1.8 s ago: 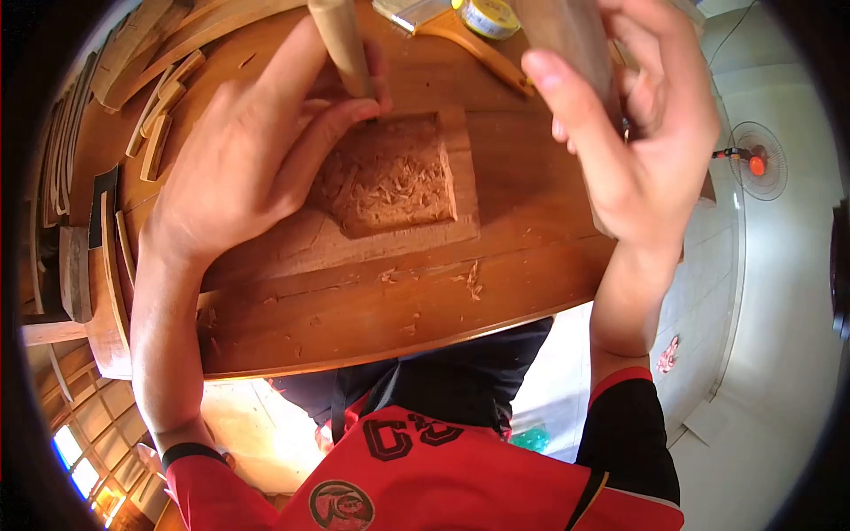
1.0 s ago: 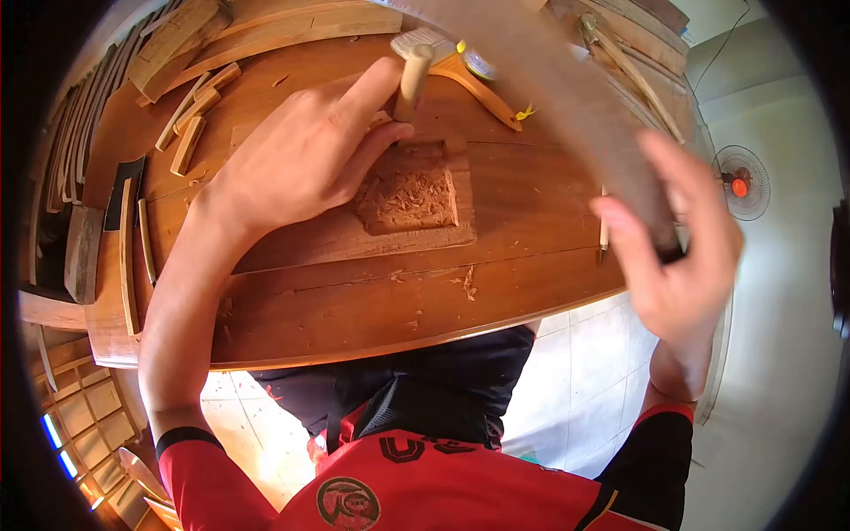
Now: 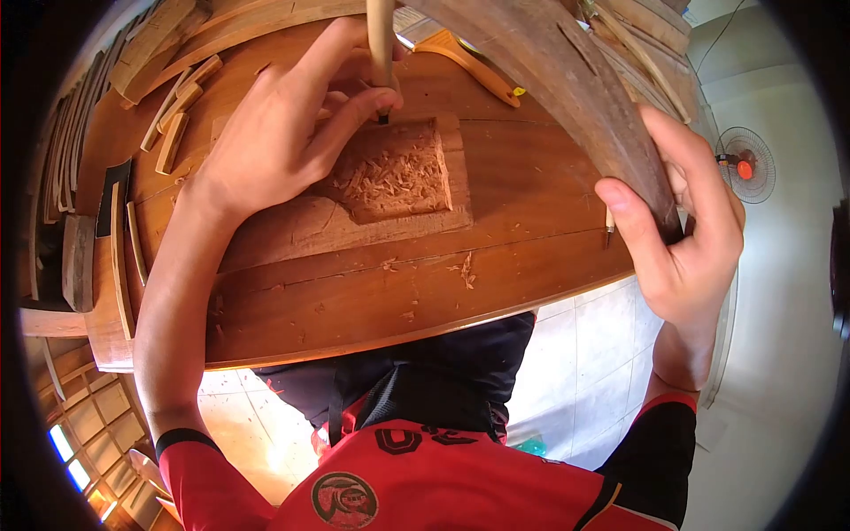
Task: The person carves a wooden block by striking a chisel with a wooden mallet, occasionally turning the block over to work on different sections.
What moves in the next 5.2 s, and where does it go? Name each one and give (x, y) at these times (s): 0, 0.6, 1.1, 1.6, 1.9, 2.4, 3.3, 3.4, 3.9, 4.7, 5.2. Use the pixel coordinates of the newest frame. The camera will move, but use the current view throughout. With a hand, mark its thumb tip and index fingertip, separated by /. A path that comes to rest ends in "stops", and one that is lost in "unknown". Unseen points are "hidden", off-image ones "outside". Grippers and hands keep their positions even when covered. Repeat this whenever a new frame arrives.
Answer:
wooden-handled chisel: (381, 60) (399, 65) (397, 56) (376, 64) (385, 69) (393, 70) (399, 67) (407, 76) (372, 53) (357, 79) (341, 76)
long curved wooden mallet stick: (578, 86) (527, 84) (582, 59) (578, 67) (592, 95) (526, 81) (629, 92) (646, 99) (618, 59) (548, 57) (503, 57)
left hand: (365, 95)/(379, 44) (377, 108)/(385, 70) (379, 88)/(390, 42) (366, 82)/(380, 41) (370, 97)/(387, 55) (378, 95)/(392, 50) (385, 96)/(397, 54) (377, 102)/(395, 62) (370, 70)/(372, 42) (326, 115)/(343, 70) (330, 110)/(336, 78)
right hand: (614, 184)/(633, 108) (596, 182)/(611, 101) (593, 125)/(605, 36) (593, 125)/(600, 66) (609, 168)/(621, 88) (599, 151)/(601, 73) (637, 149)/(647, 70) (656, 169)/(676, 89) (614, 95)/(624, 42) (549, 105)/(575, 23) (571, 154)/(595, 53)

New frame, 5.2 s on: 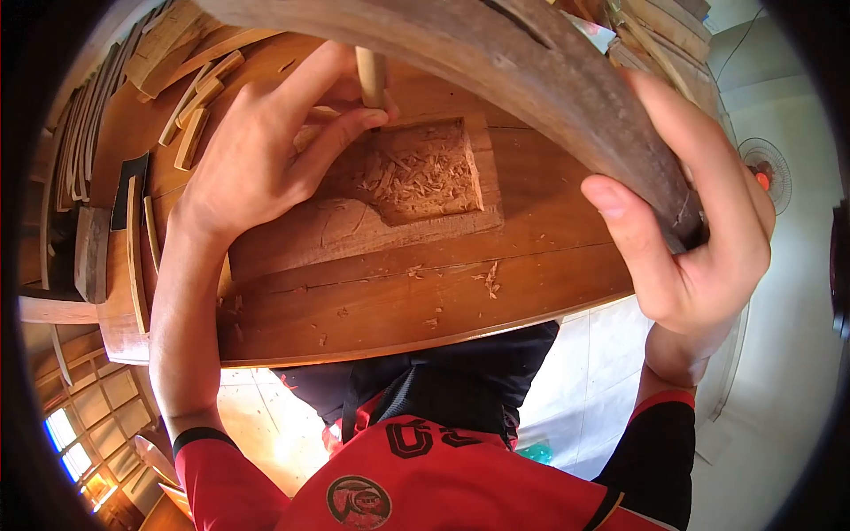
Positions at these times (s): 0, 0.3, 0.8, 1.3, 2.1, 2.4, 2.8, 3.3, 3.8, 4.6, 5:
wooden-handled chisel: (373, 80) (378, 79) (393, 69) (385, 62) (372, 61) (382, 70) (392, 76) (367, 62) (395, 70) (371, 56) (357, 61)
long curved wooden mallet stick: (545, 73) (685, 80) (607, 2) outside (547, 36) (549, 57) (519, 64) (588, 44) (575, 63) (527, 14) (487, 43)
left hand: (361, 115)/(368, 82) (365, 120)/(359, 90) (354, 120)/(366, 83) (361, 100)/(363, 70) (368, 92)/(366, 56) (380, 102)/(375, 60) (366, 108)/(367, 84) (371, 78)/(379, 57) (368, 106)/(375, 66) (378, 71)/(384, 58) (350, 95)/(355, 57)
right hand: (607, 177)/(636, 77) (678, 186)/(717, 81) (630, 99)/(632, 8) (580, 57)/outside (564, 76)/(552, 25) (583, 124)/(576, 39) (571, 143)/(580, 74) (601, 88)/(600, 31) (598, 128)/(607, 48) (515, 34)/(522, 3) (508, 83)/(515, 41)

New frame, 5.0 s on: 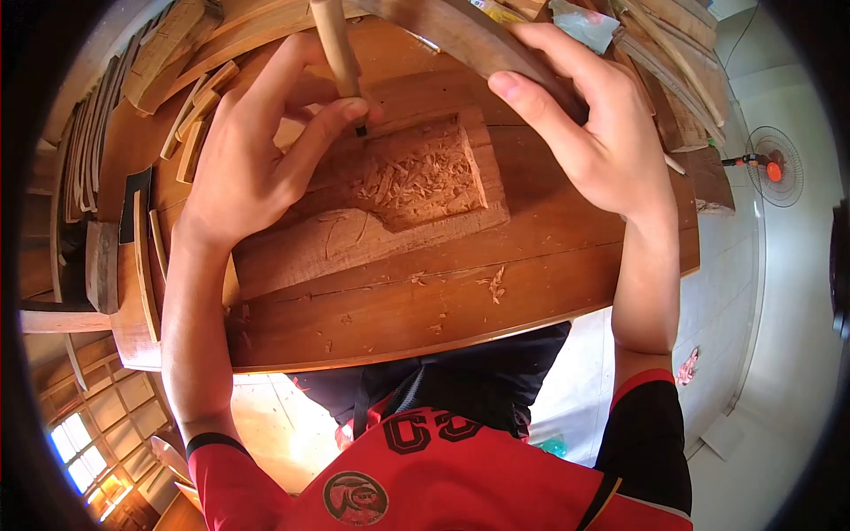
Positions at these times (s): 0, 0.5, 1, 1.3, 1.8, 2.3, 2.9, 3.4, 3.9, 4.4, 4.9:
wooden-handled chisel: (344, 69) (349, 82) (358, 86) (368, 82) (375, 69) (367, 67) (332, 67) (346, 71) (355, 81) (356, 77) (370, 62)
long curved wooden mallet stick: (478, 40) (493, 52) (518, 51) (540, 50) (508, 40) (495, 40) (537, 39) (535, 51) (476, 52) (519, 44) (501, 87)
left hand: (339, 104)/(341, 65) (341, 119)/(339, 74) (350, 127)/(344, 82) (373, 123)/(350, 96) (378, 114)/(359, 78) (363, 112)/(353, 68) (345, 92)/(345, 64) (346, 106)/(346, 66) (354, 110)/(353, 69) (367, 112)/(358, 82) (365, 115)/(349, 81)
right hand: (502, 82)/(509, 36) (506, 101)/(524, 37) (530, 104)/(535, 34) (535, 102)/(547, 29) (533, 86)/(534, 26) (517, 75)/(530, 25) (517, 47)/(539, 20) (522, 85)/(543, 35) (505, 109)/(518, 39) (524, 81)/(523, 29) (442, 126)/(477, 89)

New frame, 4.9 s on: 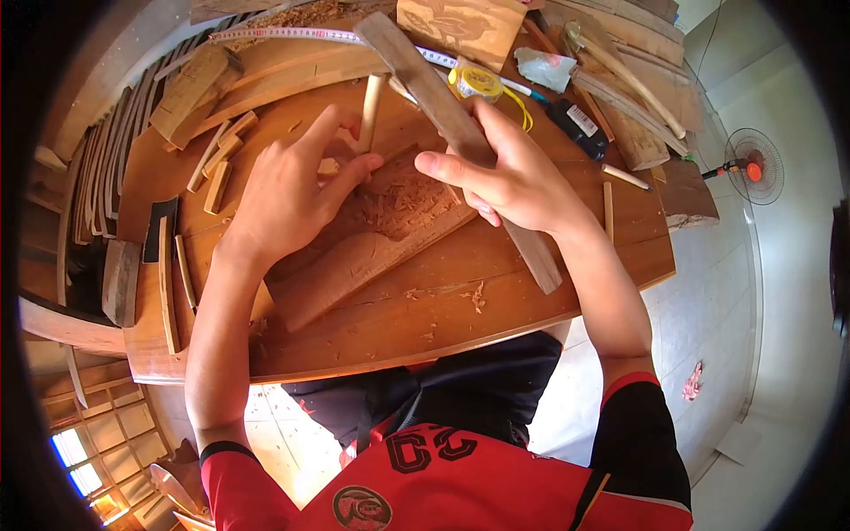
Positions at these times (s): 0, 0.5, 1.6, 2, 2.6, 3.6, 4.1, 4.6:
wooden-handled chisel: (369, 122) (440, 107) (442, 120) (441, 124) (440, 122) (441, 130) (448, 111) (447, 116)
long curved wooden mallet stick: (461, 137) (531, 121) (560, 171) (600, 156) (583, 157) (592, 158) (570, 173) (566, 169)
left hand: (367, 162)/(355, 137) (437, 137)/(432, 114) (442, 140)/(425, 132) (440, 141)/(422, 134) (443, 140)/(427, 132) (439, 143)/(423, 135) (451, 127)/(433, 117) (447, 129)/(430, 124)
right hand: (420, 167)/(447, 139) (501, 86)/(499, 98) (563, 167)/(548, 131) (599, 141)/(591, 105) (589, 152)/(577, 110) (597, 154)/(591, 113) (575, 178)/(566, 132) (575, 156)/(564, 118)

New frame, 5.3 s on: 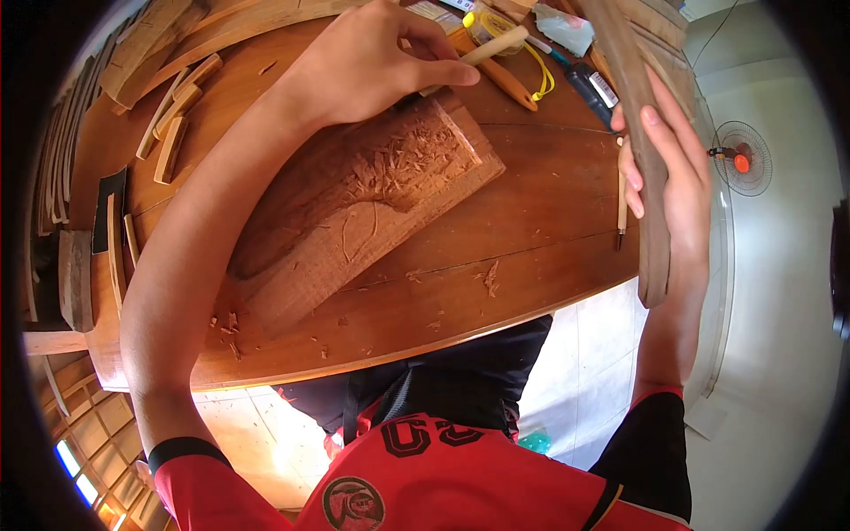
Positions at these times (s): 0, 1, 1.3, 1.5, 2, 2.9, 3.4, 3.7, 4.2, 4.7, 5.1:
wooden-handled chisel: (469, 61) (464, 62) (466, 60) (464, 59) (462, 64) (457, 73) (455, 73) (452, 76) (452, 75) (443, 76) (441, 76)
long curved wooden mallet stick: (643, 130) (660, 136) (655, 133) (602, 139) (607, 139) (594, 153) (628, 136) (631, 135) (623, 141) (609, 148) (605, 145)
left hand: (470, 78)/(433, 72) (471, 80)/(437, 68) (469, 80)/(439, 67) (468, 78)/(436, 66) (460, 83)/(428, 72) (455, 91)/(429, 79) (455, 93)/(436, 79) (454, 95)/(436, 81) (456, 97)/(437, 81) (448, 98)/(427, 79) (445, 99)/(420, 82)
right hand: (649, 108)/(636, 67) (672, 134)/(658, 80) (666, 131)/(653, 77) (612, 150)/(597, 89) (611, 145)/(598, 94) (599, 157)/(585, 101) (628, 131)/(616, 88) (636, 138)/(622, 91) (636, 145)/(624, 96) (623, 144)/(611, 94) (609, 148)/(592, 98)

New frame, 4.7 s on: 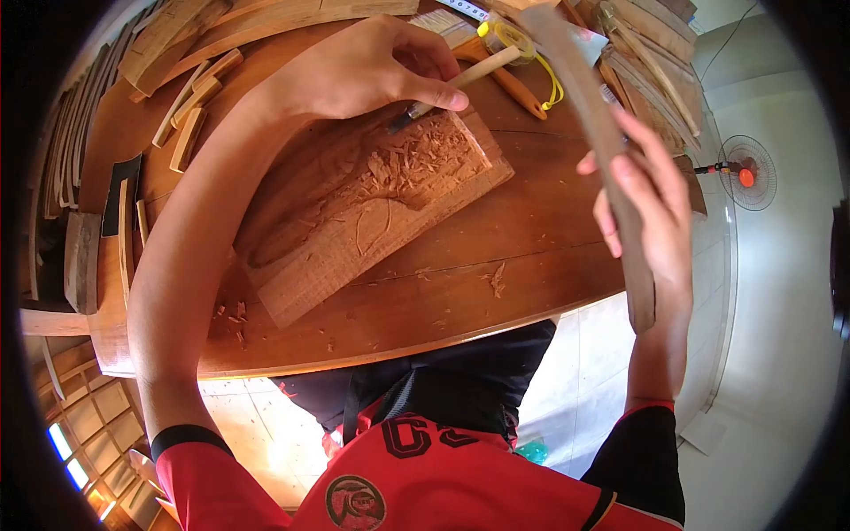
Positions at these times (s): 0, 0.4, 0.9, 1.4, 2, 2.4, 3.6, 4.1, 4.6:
wooden-handled chisel: (458, 82) (457, 82) (456, 89) (450, 94) (452, 88) (446, 71) (441, 83) (454, 79) (448, 85)
long curved wooden mallet stick: (614, 157) (610, 153) (620, 157) (642, 157) (646, 152) (606, 159) (580, 155) (597, 152) (625, 146)
left hand: (463, 103)/(442, 85) (460, 104)/(436, 87) (455, 112)/(433, 95) (451, 115)/(434, 94) (444, 100)/(448, 78) (451, 83)/(440, 68) (459, 79)/(454, 79) (461, 78)/(458, 65) (466, 82)/(464, 76)
right hand: (628, 152)/(617, 104) (614, 157)/(599, 108) (624, 161)/(617, 114) (654, 149)/(648, 110) (654, 143)/(644, 100) (618, 172)/(609, 115) (589, 162)/(583, 109) (610, 164)/(605, 113) (635, 159)/(631, 108)

